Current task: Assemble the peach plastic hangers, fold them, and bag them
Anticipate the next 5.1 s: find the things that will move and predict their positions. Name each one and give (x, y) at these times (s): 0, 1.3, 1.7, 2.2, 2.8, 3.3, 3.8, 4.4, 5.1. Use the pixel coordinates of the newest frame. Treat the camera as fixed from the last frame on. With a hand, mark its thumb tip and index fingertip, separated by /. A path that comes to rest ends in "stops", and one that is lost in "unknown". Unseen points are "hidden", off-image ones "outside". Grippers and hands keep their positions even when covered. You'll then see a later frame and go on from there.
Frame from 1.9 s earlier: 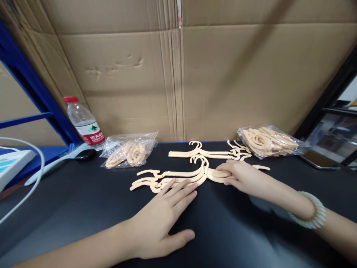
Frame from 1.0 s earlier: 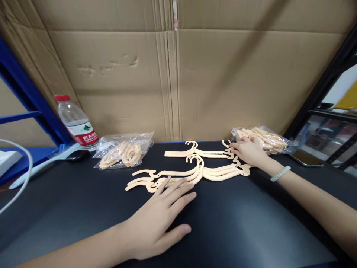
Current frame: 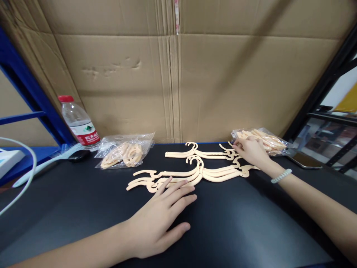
peach folding hanger: (194, 154) (194, 154) (195, 154) (202, 145) (205, 152) (206, 152) (204, 152) (202, 154) (195, 149)
peach hanger end piece: (233, 146) (173, 181) (169, 171) (150, 158) (144, 152) (148, 153) (153, 154) (153, 154) (146, 156)
left hand: (184, 223)/(199, 201) (186, 187)/(182, 196) (181, 184)/(176, 189) (162, 168)/(162, 174) (155, 160)/(154, 163) (158, 162)/(156, 167) (160, 165)/(158, 168) (161, 164)/(157, 172) (158, 165)/(151, 168)
right hand: (235, 145)/(235, 146) (202, 172)/(199, 173) (216, 158)/(215, 160) (222, 151)/(222, 151) (224, 152)/(220, 151) (226, 150)/(222, 152) (225, 151)/(222, 152) (224, 154)/(220, 153) (222, 156)/(218, 156)

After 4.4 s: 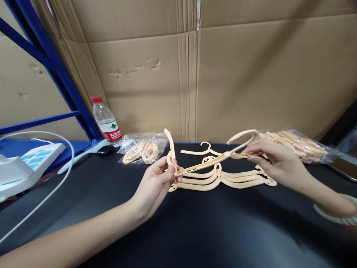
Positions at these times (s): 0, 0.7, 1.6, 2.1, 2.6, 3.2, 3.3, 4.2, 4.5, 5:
peach folding hanger: (225, 156) (216, 149) (215, 144) (211, 160) (217, 184) (221, 180) stops
peach hanger end piece: (171, 153) (165, 153) (152, 163) (147, 187) (156, 201) (167, 183) stops
left hand: (181, 164)/(176, 171) (178, 164)/(170, 167) (171, 165)/(167, 168) (215, 263)/(229, 235) (209, 261)/(222, 230) (207, 247)/(222, 220) (206, 242)/(222, 217) (204, 237)/(220, 219) (205, 234)/(221, 219) (206, 234)/(223, 221)
right hand: (248, 156)/(243, 155) (246, 158)/(241, 159) (247, 163)/(239, 161) (240, 181)/(237, 184) (252, 191)/(250, 197) (260, 185)/(258, 190) (259, 184)/(256, 189) (265, 150)/(254, 151) (263, 152)/(252, 147) (264, 151)/(253, 148)

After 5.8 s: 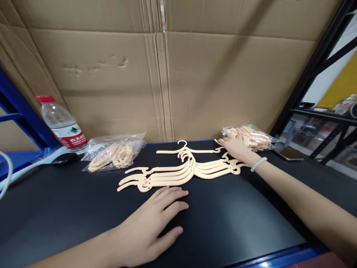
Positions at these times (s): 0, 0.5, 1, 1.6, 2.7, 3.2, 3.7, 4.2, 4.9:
peach folding hanger: (185, 149) (185, 149) (185, 149) (185, 150) (204, 144) (201, 149) (197, 152) (197, 152) (193, 158)
peach hanger end piece: (220, 143) (221, 133) (180, 190) (151, 173) (138, 163) (137, 164) (136, 167) stops
left hand: (176, 228)/(191, 212) (177, 229)/(193, 214) (186, 198)/(183, 194) (159, 175)/(157, 180) (155, 168)/(152, 171) (153, 170)/(150, 174) (152, 175)/(146, 177) (152, 176)/(145, 179) (150, 180)/(143, 178)
right hand: (228, 144)/(218, 143) (218, 135)/(214, 136) (177, 192)/(177, 186) (206, 155)/(201, 155) (213, 150)/(212, 155) (212, 154)/(212, 159) (210, 155)/(209, 161) (211, 154)/(210, 159) (208, 157)/(208, 163)

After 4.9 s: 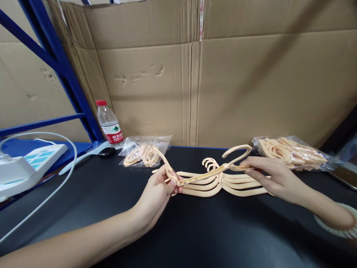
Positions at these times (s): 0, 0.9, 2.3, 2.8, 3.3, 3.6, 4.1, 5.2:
peach folding hanger: (221, 186) (221, 186) (221, 186) (220, 182) (217, 166) (215, 164) (209, 161) (214, 161)
peach folding hanger: (226, 167) (220, 152) (221, 193) (218, 188) (215, 171) (213, 169) (206, 166) (213, 165)
peach folding hanger: (220, 181) (220, 181) (220, 181) (220, 177) (217, 163) (216, 161) (210, 159) (215, 158)
peach folding hanger: (219, 177) (219, 177) (219, 177) (219, 172) (217, 160) (216, 158) (210, 156) (215, 156)
peach folding hanger: (218, 173) (218, 173) (218, 173) (218, 168) (216, 156) (216, 155) (209, 153) (215, 153)
peach hanger end piece: (168, 168) (158, 171) (161, 194) (160, 182) hidden hidden hidden hidden
left hand: (182, 183)/(175, 180) (178, 174)/(172, 174) (207, 245)/(215, 205) (198, 198)/(200, 176) (202, 173)/(202, 161) (201, 170)/(202, 159) (194, 168)/(194, 157) (201, 168)/(197, 156)
right hand: (244, 169)/(243, 175) (242, 167)/(247, 179) (247, 185)/(247, 191) (218, 194)/(221, 168) (217, 170)/(219, 156) (215, 168)/(217, 155) (207, 165)/(210, 155) (213, 166)/(214, 154)

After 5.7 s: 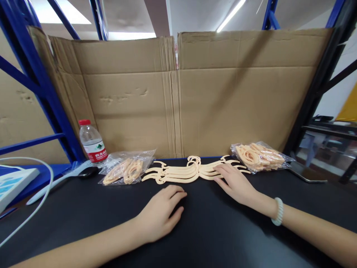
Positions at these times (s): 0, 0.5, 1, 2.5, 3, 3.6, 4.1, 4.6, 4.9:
peach folding hanger: (198, 175) (198, 175) (199, 177) (191, 163) (191, 162) (192, 164) (195, 170) (205, 205) (199, 209)
left hand: (180, 207)/(190, 196) (182, 215)/(193, 205) (184, 215)/(192, 209) (170, 182)/(169, 187) (167, 180)/(165, 184) (169, 180)/(166, 185) (174, 184)/(170, 191) (182, 189)/(178, 195) (186, 190)/(184, 196)
right hand: (215, 177)/(212, 170) (215, 181)/(211, 179) (213, 181)/(212, 184) (221, 177)/(219, 178) (219, 184)/(216, 178) (220, 182)/(219, 174) (221, 172)/(222, 172) (218, 174)/(216, 167) (210, 192)/(209, 195)

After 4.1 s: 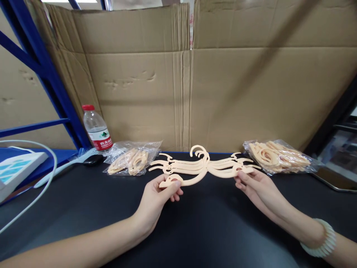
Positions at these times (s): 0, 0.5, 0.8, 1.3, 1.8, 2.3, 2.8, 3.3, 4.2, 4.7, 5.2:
peach folding hanger: (206, 166) (206, 166) (206, 166) (206, 166) (206, 166) (206, 166) (206, 166) (206, 166) (209, 169) (212, 159) (204, 165)
peach folding hanger: (206, 167) (218, 208) (210, 212) (207, 213) (200, 221) (193, 212) (195, 206) (195, 203) stops
left hand: (182, 181)/(177, 188) (191, 188)/(187, 194) (197, 189)/(193, 195) (196, 192)/(193, 194) (197, 193)/(194, 180) (188, 193)/(194, 188) (196, 217)/(202, 195) (190, 199)/(197, 182) (179, 191)/(185, 189) (178, 179)/(177, 176) (177, 175)/(177, 166)
right hand: (237, 172)/(237, 172) (234, 174)/(229, 165) (225, 194)/(223, 197) (225, 231)/(205, 199) (222, 243)/(201, 202) (220, 239)/(200, 212) (221, 232)/(202, 204) (221, 216)/(205, 195) (232, 177)/(230, 180) (236, 172)/(234, 172) (231, 182)/(228, 182)

